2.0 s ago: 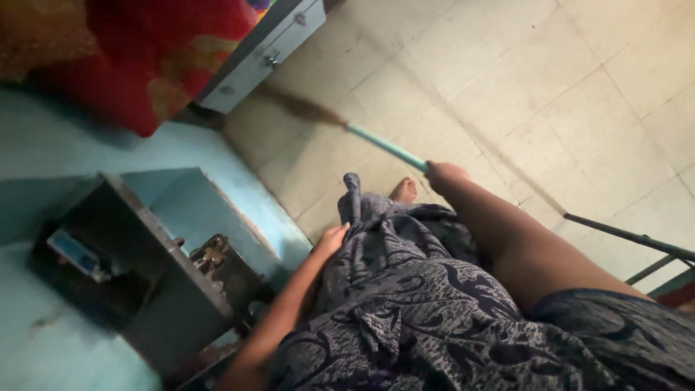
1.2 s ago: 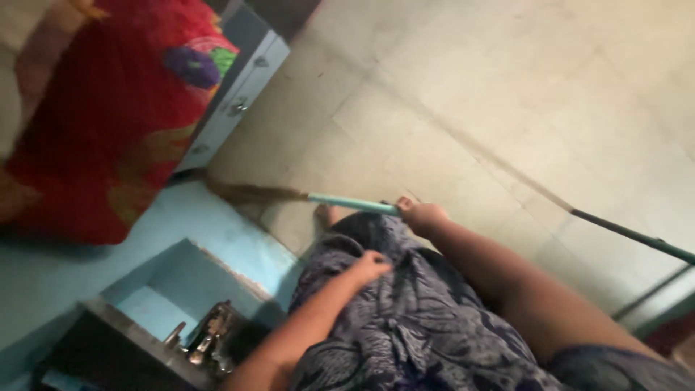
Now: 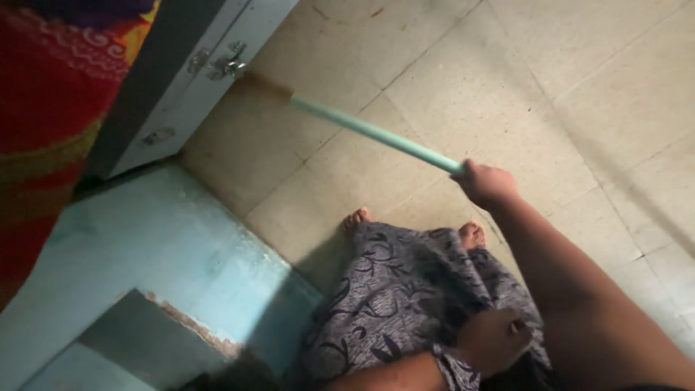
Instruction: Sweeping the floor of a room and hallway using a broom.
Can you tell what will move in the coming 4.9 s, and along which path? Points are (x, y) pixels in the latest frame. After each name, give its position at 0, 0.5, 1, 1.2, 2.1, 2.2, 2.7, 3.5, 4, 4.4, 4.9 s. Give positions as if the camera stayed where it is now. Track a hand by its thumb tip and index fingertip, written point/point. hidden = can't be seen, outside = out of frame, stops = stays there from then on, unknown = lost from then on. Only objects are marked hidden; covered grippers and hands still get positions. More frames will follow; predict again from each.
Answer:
grass broom with mint green handle: (326, 114) (306, 142) (319, 106) (366, 63) (565, 225) (459, 291) (397, 167) (392, 237) outside outside outside
left hand: (530, 331)/(520, 331) (544, 346)/(530, 349) (499, 382)/(488, 379) (503, 347)/(493, 344) outside outside outside outside/(325, 376) outside/(359, 373) outside outside
right hand: (451, 179)/(466, 176) (422, 190)/(427, 184) (395, 147)/(413, 146) (436, 142)/(452, 151) outside outside (498, 318)/(491, 247) outside/(462, 348) (664, 345)/(653, 337) outside outside

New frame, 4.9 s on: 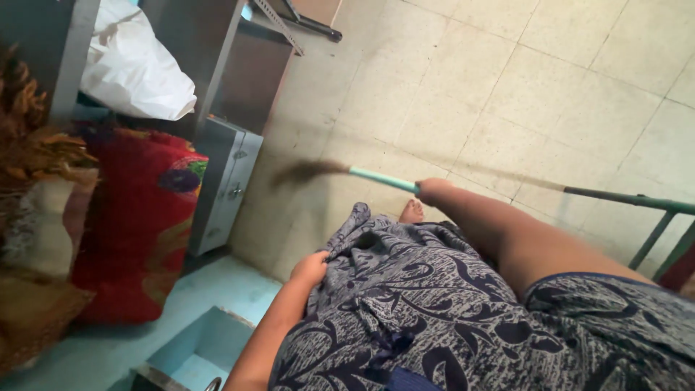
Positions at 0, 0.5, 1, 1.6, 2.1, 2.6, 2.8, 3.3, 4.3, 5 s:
grass broom with mint green handle: (359, 173) (408, 113) (414, 212) (437, 71) (304, 131) (261, 127) (264, 124) (222, 134) (274, 129) (317, 180)
left hand: (325, 264)/(330, 253) (333, 261)/(335, 252) (341, 250)/(343, 245) (333, 238)/(339, 229) (279, 210)/(288, 205) (277, 210)/(286, 206) (277, 205)/(284, 201) (280, 209)/(282, 210) (287, 207)/(287, 208) (292, 202)/(293, 203)
right hand: (417, 196)/(420, 194) (462, 200)/(469, 185) (473, 212)/(483, 219) (460, 153)/(466, 154) (379, 211)/(387, 194) (312, 166)/(318, 156) (306, 172)/(311, 167) (273, 190)/(281, 179) (309, 190)/(316, 181) (367, 213)/(370, 203)

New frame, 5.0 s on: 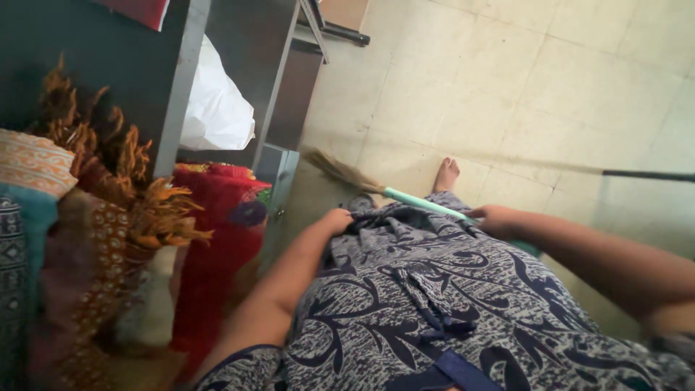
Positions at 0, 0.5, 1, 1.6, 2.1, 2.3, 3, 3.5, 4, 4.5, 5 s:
grass broom with mint green handle: (401, 197) (416, 87) (440, 21) (378, 26) (439, 20) (418, 38) (520, 25) (466, 34) (500, 89) (533, 86) (466, 30)
left hand: (354, 220)/(353, 221) (390, 194)/(386, 195) (413, 194)/(409, 197) (418, 221)/(410, 223) (420, 203)/(412, 206) (420, 200)/(414, 202) (420, 184)/(417, 184) (425, 181)/(421, 181) (423, 182)/(418, 182) (449, 135)/(442, 140) (459, 63)/(447, 68)
right hand: (469, 225)/(462, 214) (471, 131)/(465, 130) (542, 75)/(528, 60) (444, 63)/(429, 53) (545, 84)/(522, 66) (491, 99)/(482, 83) (576, 107)/(576, 90) (526, 93)/(520, 85) (615, 146)/(604, 125) (626, 108)/(633, 109) (528, 83)/(538, 89)

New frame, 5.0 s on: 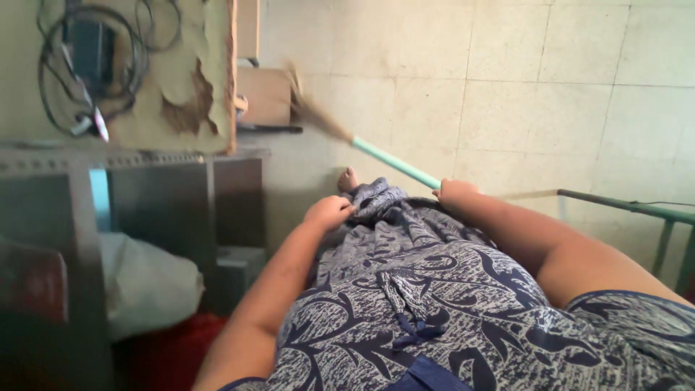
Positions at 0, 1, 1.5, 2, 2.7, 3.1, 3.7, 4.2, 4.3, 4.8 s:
grass broom with mint green handle: (367, 149) (381, 131) (334, 52) (312, 4) (343, 64) outside (403, 122) outside (430, 2) (466, 145)
left hand: (355, 209)/(349, 210) (277, 17)/(271, 14) (268, 12)/(267, 12) (264, 8)/(271, 5) (267, 13)/(274, 3) (266, 16)/(274, 6) (273, 22)/(275, 7) (395, 204)/(407, 198) (385, 189)/(389, 184) (395, 173)/(400, 176)
right hand: (434, 190)/(446, 189) (457, 151)/(470, 152) (399, 66)/(412, 67) (365, 53)/(377, 65) (406, 93)/(418, 97) (406, 68)/(415, 84) (471, 147)/(485, 150) (478, 87)/(489, 99) (484, 110)/(498, 118) (551, 157)/(563, 156)

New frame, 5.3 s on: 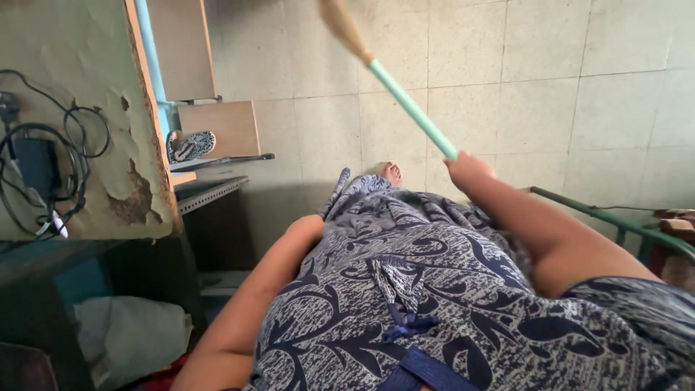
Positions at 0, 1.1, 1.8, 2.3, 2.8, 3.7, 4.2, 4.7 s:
grass broom with mint green handle: (384, 78) (424, 123) (388, 116) (428, 194) (327, 50) (319, 58) (297, 9) outside
left hand: (331, 230)/(323, 228) (291, 142)/(293, 147) (236, 129)/(238, 142) (256, 153)/(264, 153) (281, 152)/(283, 161) (337, 134)/(332, 142) (340, 150)/(333, 161) (333, 135)/(326, 144)
right hand: (449, 161)/(463, 167) (504, 215)/(523, 216) (443, 228)/(462, 227) (455, 210)/(461, 213) (396, 141)/(420, 148) (405, 42)/(397, 33) (364, 51)/(367, 57) (417, 61)/(425, 58)

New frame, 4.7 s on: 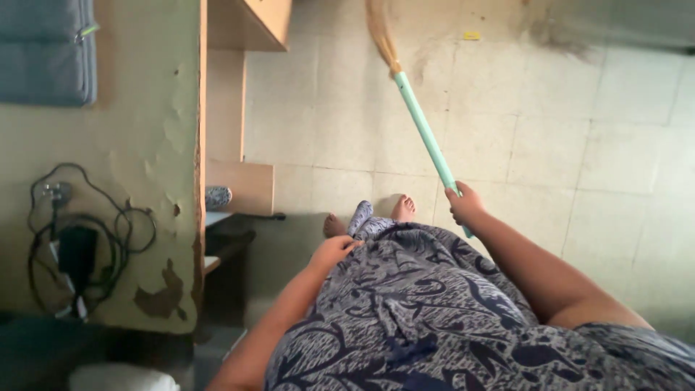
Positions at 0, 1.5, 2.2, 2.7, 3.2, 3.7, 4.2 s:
grass broom with mint green handle: (407, 92) (300, 157) (295, 158) (338, 212) (314, 135) (394, 43) (373, 178)
left hand: (361, 244)/(352, 247) (293, 267)/(296, 261) (298, 267)/(299, 262) (291, 255)/(290, 252) (319, 246)/(320, 244) (347, 234)/(348, 228) (351, 198)/(341, 201)
right hand: (446, 189)/(451, 183) (358, 241)/(362, 235) (347, 236)/(353, 230) (420, 260)/(424, 244) (385, 161)/(389, 157) (440, 130)/(450, 130) (440, 175)/(446, 178)

